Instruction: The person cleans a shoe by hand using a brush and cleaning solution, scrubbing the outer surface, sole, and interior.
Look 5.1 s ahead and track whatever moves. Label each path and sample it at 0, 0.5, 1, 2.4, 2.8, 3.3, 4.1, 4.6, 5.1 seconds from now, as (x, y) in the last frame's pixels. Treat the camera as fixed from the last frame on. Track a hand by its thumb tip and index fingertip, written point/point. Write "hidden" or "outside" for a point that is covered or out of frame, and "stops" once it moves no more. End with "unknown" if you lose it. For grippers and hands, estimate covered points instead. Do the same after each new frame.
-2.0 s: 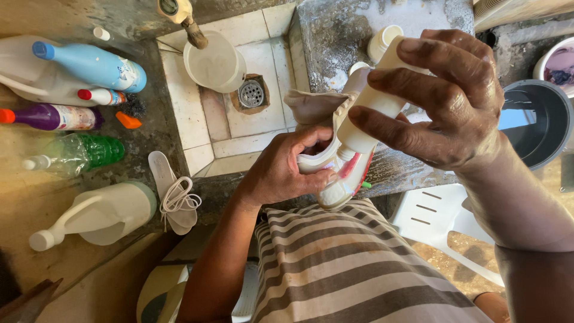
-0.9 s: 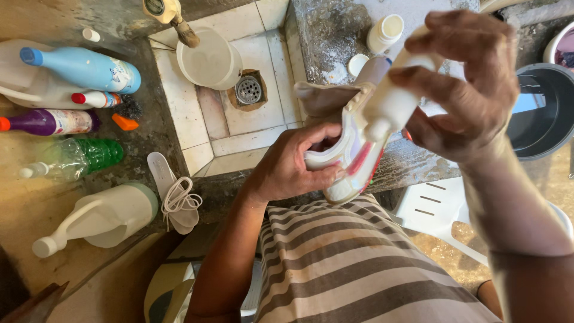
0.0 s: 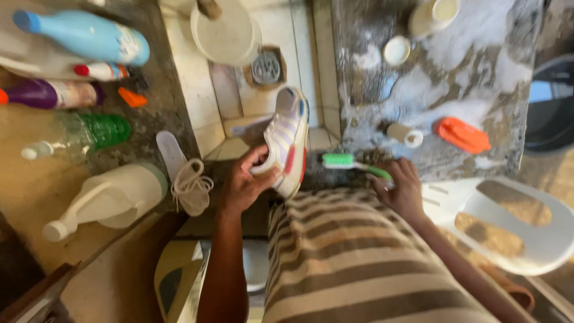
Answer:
white sneaker with red accents: (287, 144) (272, 162) (274, 180) (300, 193) (303, 193) stops
green and white scrub brush: (353, 165) (258, 86) (238, 140) (281, 205) (294, 179) (296, 185) (297, 179) (292, 203) (292, 199)
left hand: (278, 172)/(276, 151) (264, 188)/(263, 166) (271, 201)/(267, 190) (299, 228)/(309, 184) (304, 221)/(303, 200) (300, 228)/(309, 202) (301, 229)/(309, 198) (302, 229)/(312, 191) (306, 225)/(314, 190)
right hand: (373, 173)/(382, 160) (306, 96)/(306, 89) (284, 135)/(303, 136) (307, 191)/(315, 165) (318, 177)/(329, 153) (316, 187)/(322, 165) (317, 177)/(318, 152) (316, 190)/(315, 162) (315, 188)/(324, 165)

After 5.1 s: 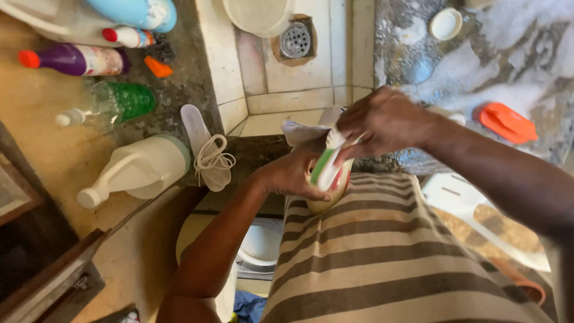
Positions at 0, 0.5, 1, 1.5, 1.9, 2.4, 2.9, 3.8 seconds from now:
white sneaker with red accents: (330, 169) (333, 170) (332, 174) (333, 167) (335, 179) (333, 172) stops
green and white scrub brush: (330, 164) (342, 149) (336, 161) (333, 162) (339, 162) (329, 156) (342, 145) (344, 155)
left hand: (329, 199)/(339, 165) (329, 201)/(344, 167) (330, 204)/(349, 158) (327, 203)/(339, 171) (328, 205)/(338, 173) (327, 202)/(341, 167) (324, 208)/(333, 182) (327, 212)/(340, 175)
right hand: (343, 162)/(352, 140) (355, 158)/(367, 133) (347, 153)/(345, 134) (350, 157)/(349, 132) (345, 153)/(338, 136) (347, 158)/(351, 136) (355, 156)/(370, 134) (358, 162)/(366, 138)

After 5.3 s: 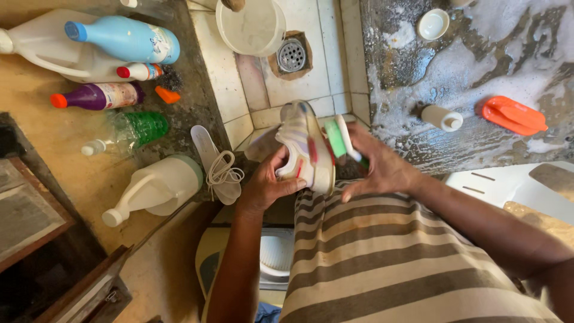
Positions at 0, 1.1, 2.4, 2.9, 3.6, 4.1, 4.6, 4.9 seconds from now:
white sneaker with red accents: (305, 151) (285, 156) (296, 169) (299, 157) (296, 153) (296, 159) (298, 156) (296, 164)
green and white scrub brush: (345, 144) (254, 29) (318, 109) (324, 139) (324, 142) (307, 122) (327, 145) (293, 69)
left hand: (301, 182)/(304, 145) (282, 167)/(269, 147) (305, 129)/(302, 127) (297, 122)/(302, 122) (298, 125)/(304, 126) (297, 128)/(304, 125) (297, 128)/(303, 127) (300, 133)/(304, 134)
right hand: (341, 198)/(330, 138) (269, 51)/(255, 13) (323, 133)/(326, 101) (326, 154)/(327, 123) (324, 156)/(322, 128) (319, 150)/(314, 122) (326, 158)/(322, 131) (298, 95)/(292, 66)

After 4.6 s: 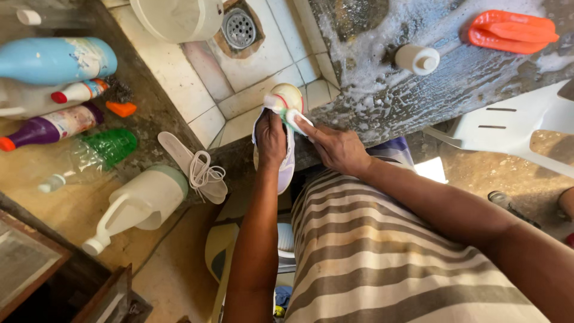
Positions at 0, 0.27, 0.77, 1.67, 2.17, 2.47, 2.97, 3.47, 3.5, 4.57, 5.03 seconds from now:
white sneaker with red accents: (281, 137) (281, 147) (280, 132) (277, 138) (279, 138) (276, 144) (293, 134) (308, 128) (307, 125) (352, 127) (364, 120)
small white squeeze bottle: (417, 59) (417, 59) (417, 59) (417, 59) (417, 59) (417, 59) (417, 59) (441, 49) (441, 46) (378, 90) (424, 83)
green and white scrub brush: (300, 124) (230, 53) (244, 73) (267, 103) (298, 122) (288, 95) (408, 117) (414, 153) stops
left hand: (271, 109)/(280, 104) (276, 113)/(283, 111) (282, 114)/(287, 128) (270, 112)/(277, 105) (273, 111)/(274, 101) (275, 115)/(271, 101) (297, 137)/(285, 114) (306, 140)/(299, 112) (307, 139)/(300, 111) (353, 147)/(350, 99) (365, 142)/(361, 95)
right hand: (305, 136)/(289, 110) (251, 77)/(230, 48) unknown

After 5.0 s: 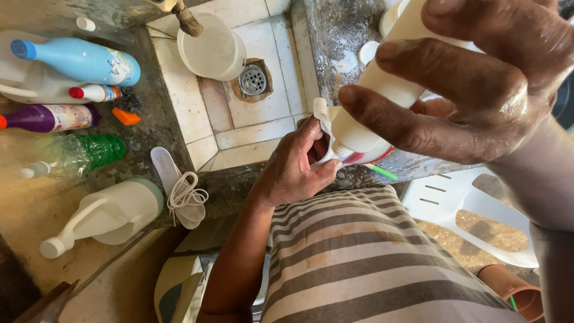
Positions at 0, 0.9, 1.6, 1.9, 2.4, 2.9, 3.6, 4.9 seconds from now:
white sneaker with red accents: (339, 144) (327, 135) (330, 147) (330, 147) (317, 136) (265, 166) (258, 170) (257, 181)
small white squeeze bottle: (387, 83) (386, 87) (372, 74) (371, 71) (415, 82) (390, 127) (374, 134) (374, 134)
green and white scrub brush: (378, 170) (378, 170) (378, 170) (378, 170) (378, 170) (378, 170) (297, 157) (297, 191)
left hand: (337, 160)/(339, 126) (312, 156)/(330, 105) (323, 163)/(333, 115) (324, 163)/(334, 118) (301, 173)/(306, 146) (268, 179)/(257, 167) (266, 168)/(253, 159) (276, 175)/(270, 166)
right hand: (368, 139)/(352, 106) (361, 131)/(353, 127) (354, 136)/(348, 113) (352, 125)/(346, 112) (381, 104)/(405, 73) (380, 135)/(396, 122) (322, 173)/(321, 159) (286, 197)/(271, 176)

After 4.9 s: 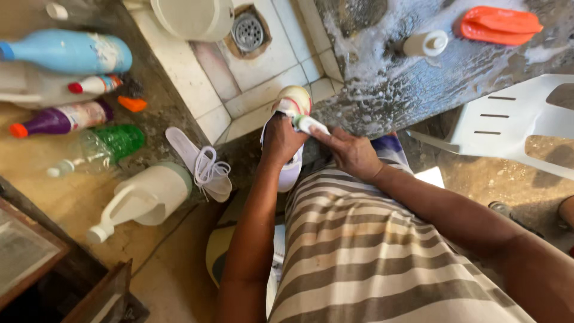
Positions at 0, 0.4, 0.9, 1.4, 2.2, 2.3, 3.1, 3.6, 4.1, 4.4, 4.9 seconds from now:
white sneaker with red accents: (288, 135) (288, 139) (284, 137) (281, 135) (283, 134) (281, 135) (280, 133) (281, 136) (280, 133) (285, 129) (280, 124)
green and white scrub brush: (314, 127) (317, 123) (295, 113) (324, 118) (328, 113) (321, 121) (301, 106) (291, 112) (304, 114) (300, 104) (314, 112)
left hand: (307, 124)/(299, 115) (306, 126)/(299, 120) (302, 129)/(298, 125) (300, 131)/(293, 124) (303, 126)/(292, 122) (304, 128)/(291, 123) (300, 125)/(289, 122) (294, 127)/(291, 124) (301, 128)/(290, 121) (304, 139)/(292, 129) (304, 138)/(289, 129)
right hand: (321, 145)/(299, 124) (322, 145)/(296, 127) (307, 138)/(276, 126) (328, 137)/(301, 128) (337, 139)/(309, 128) (337, 147)/(309, 133) (312, 134)/(288, 118) (305, 142)/(278, 130) (323, 143)/(298, 127) (325, 146)/(299, 131) (331, 144)/(317, 114)

